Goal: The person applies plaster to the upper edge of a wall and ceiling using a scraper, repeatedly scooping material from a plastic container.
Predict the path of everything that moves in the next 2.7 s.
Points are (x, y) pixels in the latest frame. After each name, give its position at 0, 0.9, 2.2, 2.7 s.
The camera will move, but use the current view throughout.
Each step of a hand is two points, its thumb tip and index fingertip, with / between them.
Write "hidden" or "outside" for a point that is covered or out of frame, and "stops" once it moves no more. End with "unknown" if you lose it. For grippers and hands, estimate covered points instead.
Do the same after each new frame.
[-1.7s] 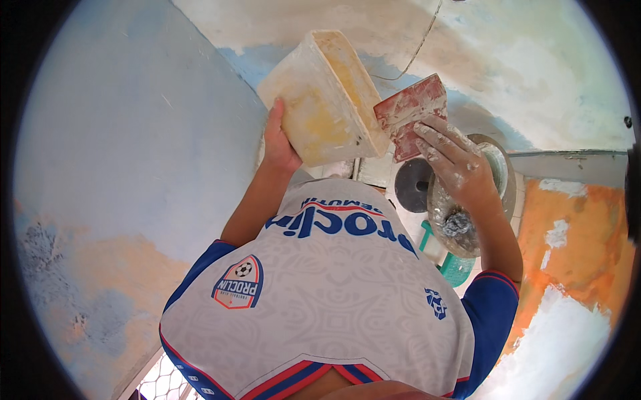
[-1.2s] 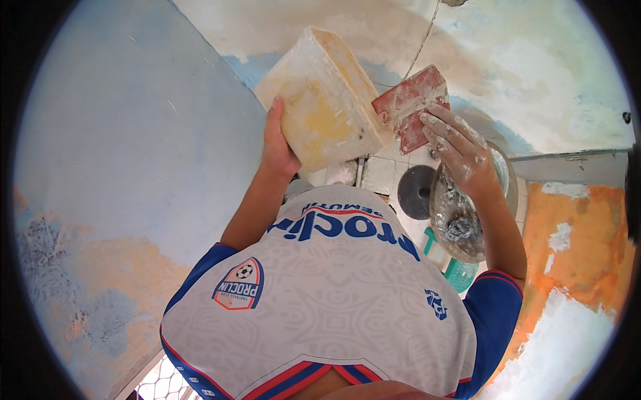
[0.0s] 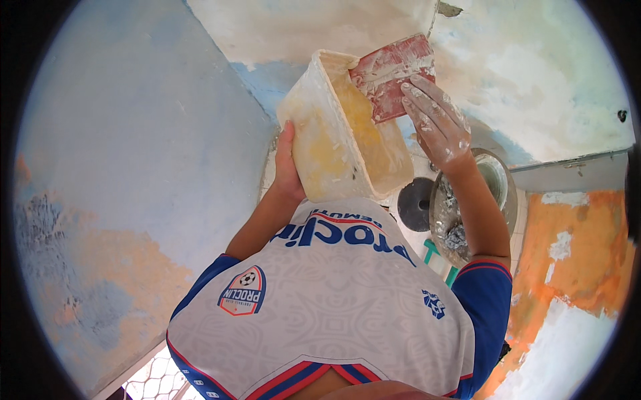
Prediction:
cream plastic container: (343, 130) (320, 127) (204, 126) (212, 137)
red plaster scraper: (394, 76) (382, 85) (335, 92) (338, 84)
left hand: (287, 122)/(325, 112) (276, 125)/(310, 117) (197, 129)/(220, 121) (200, 140)/(221, 135)
right hand: (412, 117)/(408, 101) (405, 110)/(409, 104) (342, 93)/(345, 93) (344, 85)/(347, 86)

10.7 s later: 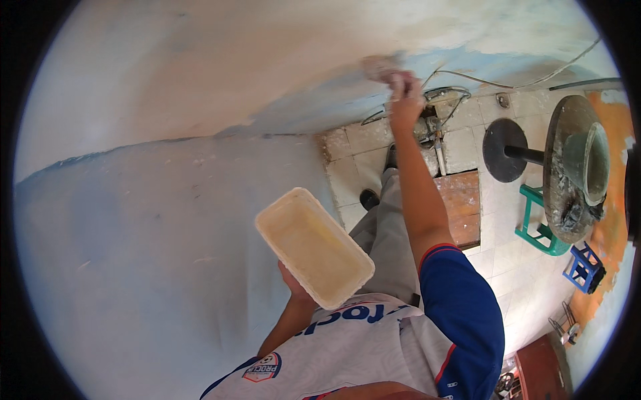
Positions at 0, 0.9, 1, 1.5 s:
red plaster scraper: (386, 71) (412, 67) (447, 72) (418, 68)
right hand: (393, 78)/(402, 76) (412, 76)/(418, 77) (442, 78)/(443, 79) (430, 78)/(435, 77)

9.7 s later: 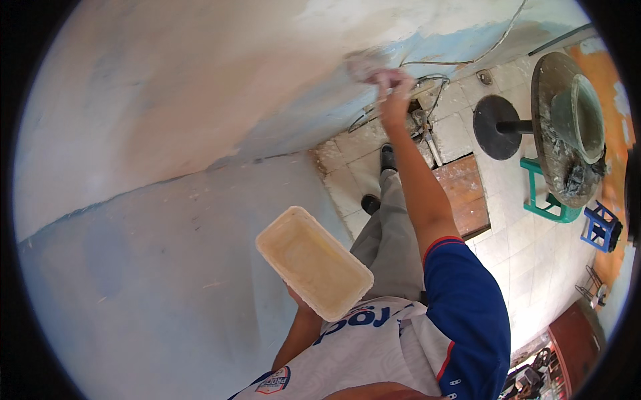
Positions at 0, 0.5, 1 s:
red plaster scraper: (371, 70) (359, 70) (414, 58)
right hand: (381, 77)/(394, 73) (374, 70)/(385, 70) (410, 63)/(420, 65)

